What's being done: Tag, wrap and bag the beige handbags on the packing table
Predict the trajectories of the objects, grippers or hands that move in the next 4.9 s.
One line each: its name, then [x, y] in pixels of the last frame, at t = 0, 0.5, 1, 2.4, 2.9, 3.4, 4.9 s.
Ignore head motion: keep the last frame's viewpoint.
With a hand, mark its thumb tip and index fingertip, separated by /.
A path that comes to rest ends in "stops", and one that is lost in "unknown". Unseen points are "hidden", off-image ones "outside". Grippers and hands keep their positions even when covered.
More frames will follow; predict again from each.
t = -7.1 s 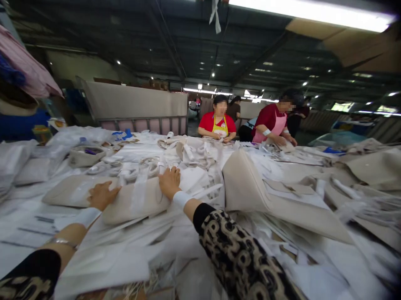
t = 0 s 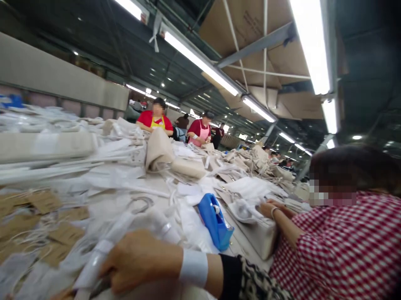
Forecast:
beige handbag with white-wrapped handles: [141, 279] [139, 255] outside [145, 273] hidden hidden outside
right hand: [109, 287]/[101, 282] [100, 293]/[103, 286] [123, 278]/[106, 290] outside unknown

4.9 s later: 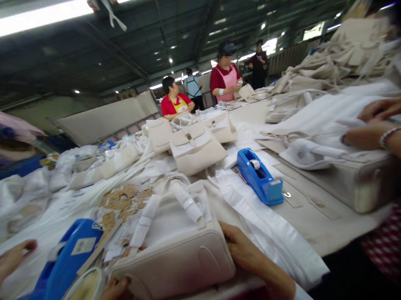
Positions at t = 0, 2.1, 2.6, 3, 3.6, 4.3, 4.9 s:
beige handbag with white-wrapped handles: [172, 254] [164, 261] [163, 257] [185, 259] [184, 257] [189, 232] [191, 256]
left hand: [133, 276]/[134, 249] [120, 296]/[132, 273] [133, 282]/[137, 275] [143, 261]/[146, 258] [151, 254]/[153, 237] [182, 240]/[181, 230] [176, 244]/[181, 230]

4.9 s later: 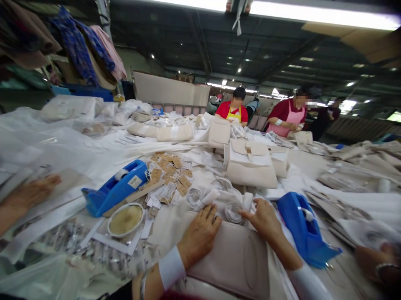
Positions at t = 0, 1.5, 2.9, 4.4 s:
beige handbag with white-wrapped handles: [227, 248] [215, 243] [214, 239] [218, 256]
left hand: [213, 229]/[220, 221] [209, 197]/[207, 188] [217, 184]/[218, 187] [229, 189]/[221, 193]
right hand: [241, 207]/[246, 202] [222, 210]/[214, 201] [222, 229]/[212, 212] [235, 226]/[226, 226]

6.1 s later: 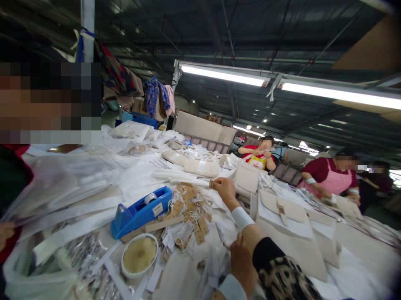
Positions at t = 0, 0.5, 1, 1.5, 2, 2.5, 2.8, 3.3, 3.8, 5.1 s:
brown hang tag with white string: [212, 184] [235, 192] [278, 238] [296, 244] [301, 245] [278, 241] [276, 247] [252, 255] hidden [283, 248]
right hand: [216, 180]/[216, 182] [240, 191]/[236, 191] [285, 238]/[282, 236] [296, 236]/[294, 240] [305, 244]/[297, 243] [291, 238]/[285, 233] [287, 248]/[283, 252] [260, 262]/[266, 221] [247, 240]/[268, 212] [280, 247]/[273, 247]

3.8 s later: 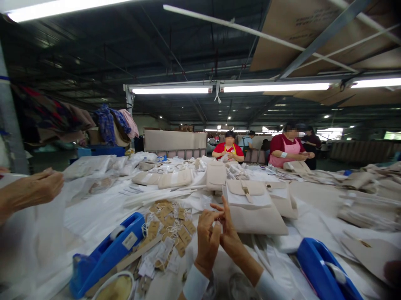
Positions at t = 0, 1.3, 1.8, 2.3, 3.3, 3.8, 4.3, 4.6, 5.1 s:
brown hang tag with white string: hidden [236, 223] [252, 229] [245, 231] [234, 235] [227, 235] [227, 240] [231, 237] [240, 237]
left hand: [219, 222]/[226, 216] [212, 212]/[211, 206] [227, 234]/[225, 235] [222, 247]/[228, 244] [222, 236]/[218, 230] [219, 229]/[214, 223] [220, 230]/[221, 219] [227, 231]/[227, 234] [230, 244]/[237, 242]
right hand: [211, 230]/[224, 198] [233, 223]/[231, 226] [242, 222]/[245, 227] unknown

